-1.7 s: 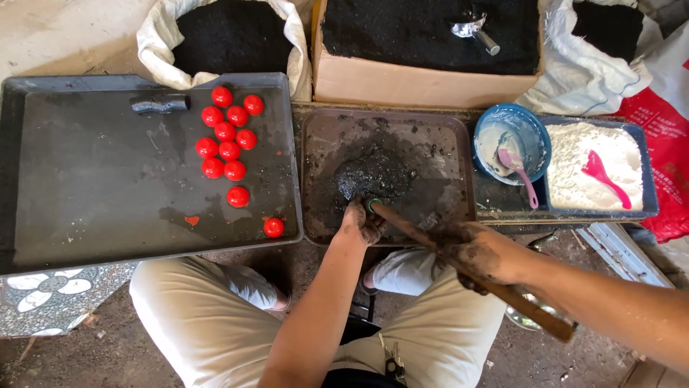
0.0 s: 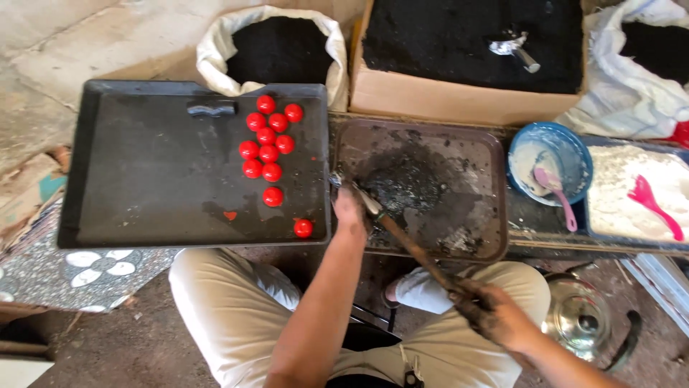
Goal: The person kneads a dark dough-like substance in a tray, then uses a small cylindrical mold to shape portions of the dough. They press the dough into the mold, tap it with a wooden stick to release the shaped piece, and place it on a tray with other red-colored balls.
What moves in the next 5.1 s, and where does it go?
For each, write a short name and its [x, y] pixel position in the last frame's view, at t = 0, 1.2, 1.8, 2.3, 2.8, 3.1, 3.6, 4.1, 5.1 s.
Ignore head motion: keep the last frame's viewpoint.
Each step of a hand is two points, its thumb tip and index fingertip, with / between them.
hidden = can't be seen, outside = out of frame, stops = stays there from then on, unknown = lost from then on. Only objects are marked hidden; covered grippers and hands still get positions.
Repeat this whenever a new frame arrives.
long wooden stick: [428, 264] [306, 244] [312, 241] [302, 238] [303, 238] [302, 238] [297, 242] stops
cylindrical metal mold: [355, 194] [229, 192] [226, 189] [224, 187] [225, 185] [221, 184] [224, 189] stops
left hand: [347, 181]/[345, 188] [221, 170]/[227, 178] [217, 163]/[231, 168] [215, 167]/[225, 165] [217, 165]/[225, 163] [216, 164]/[226, 167] [216, 170]/[221, 170] [219, 169]/[232, 174] [222, 173]/[227, 175]
right hand: [454, 301]/[448, 302] [338, 277]/[329, 277] [347, 275]/[338, 252] [328, 269]/[324, 263] [330, 266]/[324, 262] [332, 268]/[325, 272] [327, 271]/[324, 266] [321, 266]/[315, 269] [320, 270]/[322, 275]

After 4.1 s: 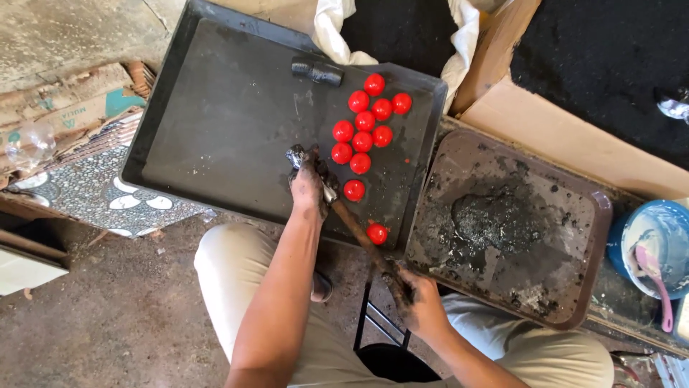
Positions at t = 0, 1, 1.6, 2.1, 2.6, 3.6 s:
left hand: [317, 150]/[324, 157] [314, 152]/[320, 158] [318, 155]/[313, 168] [316, 156]/[315, 166] [318, 155]/[317, 161] [320, 162]/[324, 164]
right hand: [394, 288]/[388, 290] [394, 293]/[394, 299] [399, 300]/[391, 289] [394, 297]/[386, 294] [405, 291]/[400, 277] [404, 301]/[398, 290]

